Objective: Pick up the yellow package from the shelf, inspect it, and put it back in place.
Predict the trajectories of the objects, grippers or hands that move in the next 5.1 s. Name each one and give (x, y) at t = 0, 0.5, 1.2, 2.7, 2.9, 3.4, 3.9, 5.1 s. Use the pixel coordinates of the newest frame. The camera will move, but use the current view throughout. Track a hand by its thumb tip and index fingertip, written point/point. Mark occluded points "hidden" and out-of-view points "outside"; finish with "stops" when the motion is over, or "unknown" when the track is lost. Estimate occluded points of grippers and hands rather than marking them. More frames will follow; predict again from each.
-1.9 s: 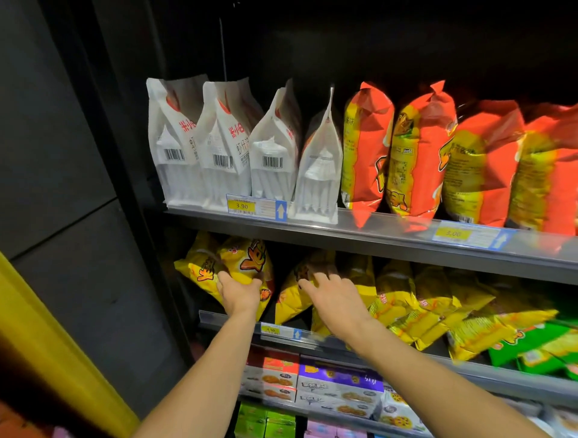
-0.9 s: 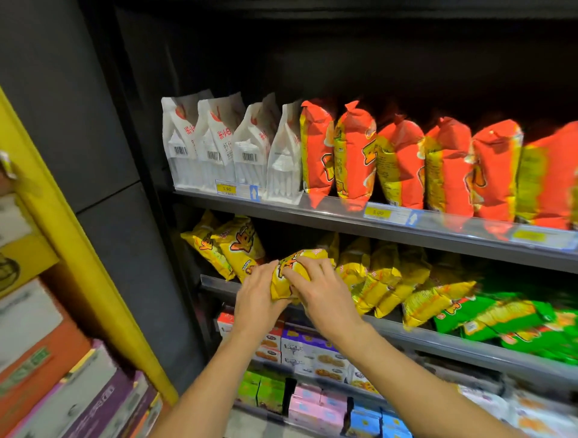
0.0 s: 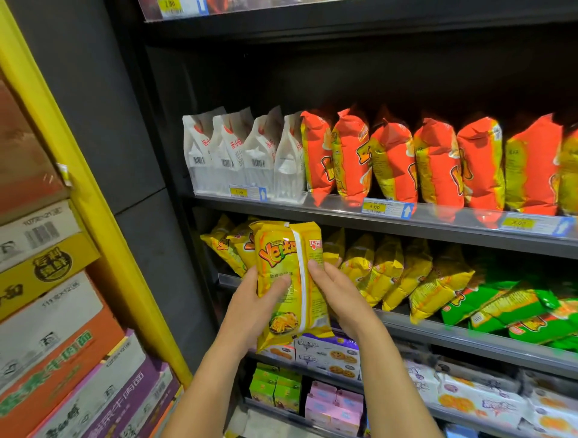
yellow potato snack bag: (291, 282) (320, 292) (315, 292) (312, 306) (313, 309) (320, 302) (309, 293) (315, 281)
left hand: (287, 274)/(283, 264) (273, 252)/(292, 259) (301, 248)/(299, 262) (303, 278)/(305, 278) (301, 278)/(306, 283) (298, 275)/(277, 262) (327, 284)/(312, 267) (302, 315)/(291, 275)
right hand: (307, 261)/(298, 262) (340, 274)/(320, 276) (354, 258)/(324, 271) (330, 289)/(318, 294) (329, 283)/(313, 294) (322, 286)/(321, 279) (329, 271)/(323, 261) (324, 307)/(330, 274)

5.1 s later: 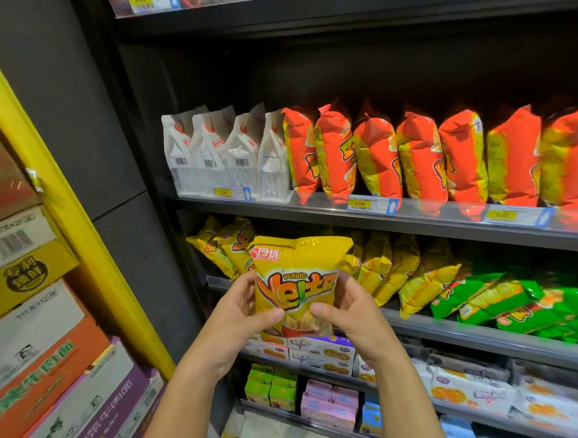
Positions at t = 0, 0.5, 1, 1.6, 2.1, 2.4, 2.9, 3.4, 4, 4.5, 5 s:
yellow potato snack bag: (298, 282) (289, 295) (246, 276) (246, 240) (253, 239) (254, 241) (253, 237) (265, 243) stops
yellow potato snack bag: (329, 243) (329, 243) (329, 243) (329, 243) (329, 243) (329, 243) (277, 240) (307, 261) (304, 265) (337, 288) (329, 285)
left hand: (287, 316)/(275, 276) (283, 303)/(277, 281) (252, 288)/(240, 276) (266, 248)/(240, 244) (272, 253)/(244, 250) (276, 258)/(249, 258) (286, 260)/(260, 250) (315, 304)/(300, 269) (306, 290)/(282, 270) (272, 258)/(296, 270) (306, 248)/(295, 257)
right hand: (309, 307)/(315, 274) (308, 294)/(303, 280) (284, 288)/(295, 261) (318, 284)/(301, 254) (318, 264)/(299, 245) (320, 263)/(302, 244) (333, 283)/(318, 260) (316, 291)/(305, 261) (333, 264)/(328, 268) (346, 277)/(324, 282) (330, 261)/(316, 271)

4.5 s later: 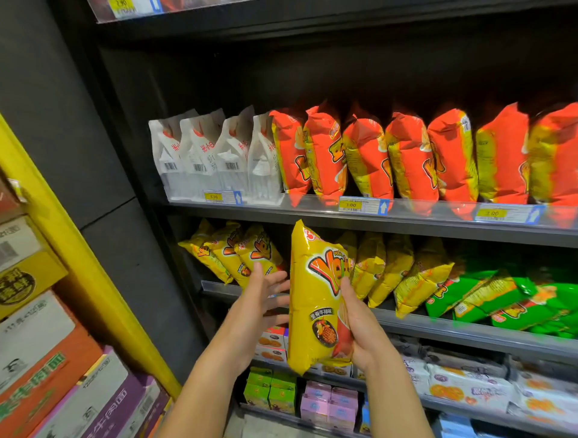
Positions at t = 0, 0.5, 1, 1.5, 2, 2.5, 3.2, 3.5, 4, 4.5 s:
yellow potato snack bag: (319, 298) (307, 295) (283, 294) (302, 285) (315, 283) (310, 296) (324, 285) (303, 280) (291, 278) (312, 271)
left hand: (262, 264)/(288, 274) (296, 252)/(287, 261) (260, 265)/(281, 277) (294, 277)/(283, 260) (301, 298)/(293, 267) (299, 268)/(296, 280) (293, 269)/(291, 256) (309, 272)/(298, 258) (294, 282)/(280, 263) (306, 287)/(288, 259)
right hand: (338, 280)/(317, 285) (320, 265)/(308, 275) (347, 255)/(313, 276) (310, 298)/(314, 277) (326, 297)/(327, 274) (326, 270)/(314, 289) (318, 279)/(327, 269) (317, 273)/(318, 259) (325, 276)/(325, 262) (325, 276)/(327, 262)

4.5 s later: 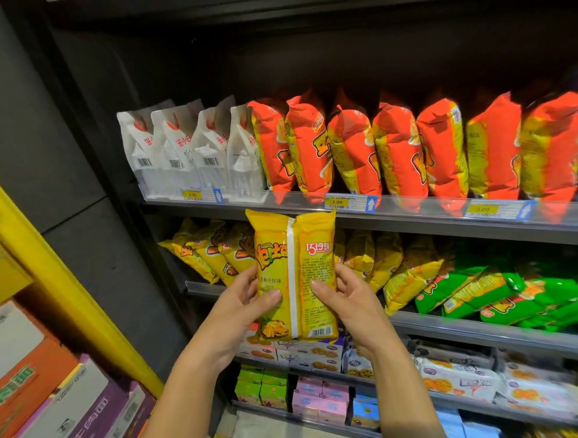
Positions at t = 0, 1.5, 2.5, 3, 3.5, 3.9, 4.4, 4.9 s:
yellow potato snack bag: (294, 275) (265, 255) (275, 255) stops
yellow potato snack bag: (340, 247) (340, 247) (340, 247) (306, 277) (431, 396) outside outside hidden
left hand: (287, 294)/(270, 262) (273, 258)/(256, 254) (286, 266)/(260, 265) (321, 280)/(299, 259) (345, 333)/(332, 306) (337, 328)/(318, 307) (298, 325)/(332, 331) (308, 339)/(343, 348)
right hand: (309, 280)/(312, 264) (335, 293)/(319, 261) (347, 290)/(326, 266) (356, 303)/(333, 276) (357, 318)/(353, 267) (366, 316)/(376, 288) (392, 333)/(361, 330) (380, 366)/(360, 353)

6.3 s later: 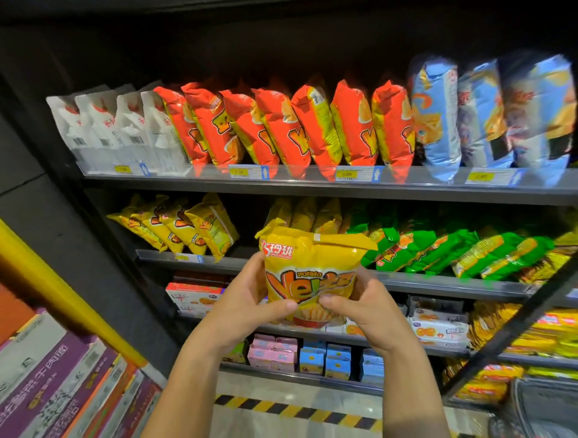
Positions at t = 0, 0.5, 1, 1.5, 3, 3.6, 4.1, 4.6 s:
yellow potato snack bag: (312, 275) (309, 297) (312, 293) (295, 262) (236, 248) (228, 224) (236, 223) (233, 225)
yellow potato snack bag: (277, 217) (277, 217) (277, 217) (277, 217) (277, 217) (277, 217) (277, 217) (264, 225)
left hand: (300, 305)/(288, 257) (297, 267)/(302, 281) (303, 265)/(297, 266) (282, 253)/(277, 238) (231, 260)/(225, 242) (233, 222)/(211, 217) (246, 229)/(223, 229) (249, 233)/(223, 228)
right hand: (317, 302)/(323, 270) (323, 269)/(311, 286) (323, 276)/(311, 277) (284, 255)/(297, 247) (245, 251)/(255, 228) (285, 247)/(268, 223) (302, 252)/(279, 232) (295, 237)/(276, 220)

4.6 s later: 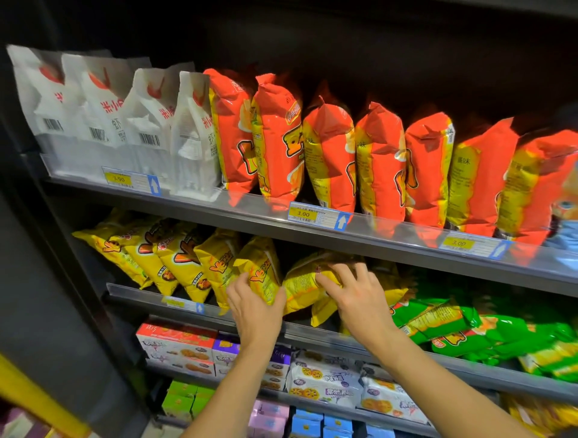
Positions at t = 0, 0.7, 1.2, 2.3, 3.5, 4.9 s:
yellow potato snack bag: (307, 282) (359, 339) (386, 398) outside outside outside
left hand: (283, 289)/(245, 276) (349, 376)/(343, 322) (406, 419)/(361, 365) outside/(436, 410) outside/(473, 428) outside/(451, 426)
right hand: (348, 304)/(326, 278) (376, 360)/(369, 332) (455, 385)/(441, 351) outside/(447, 412) outside outside

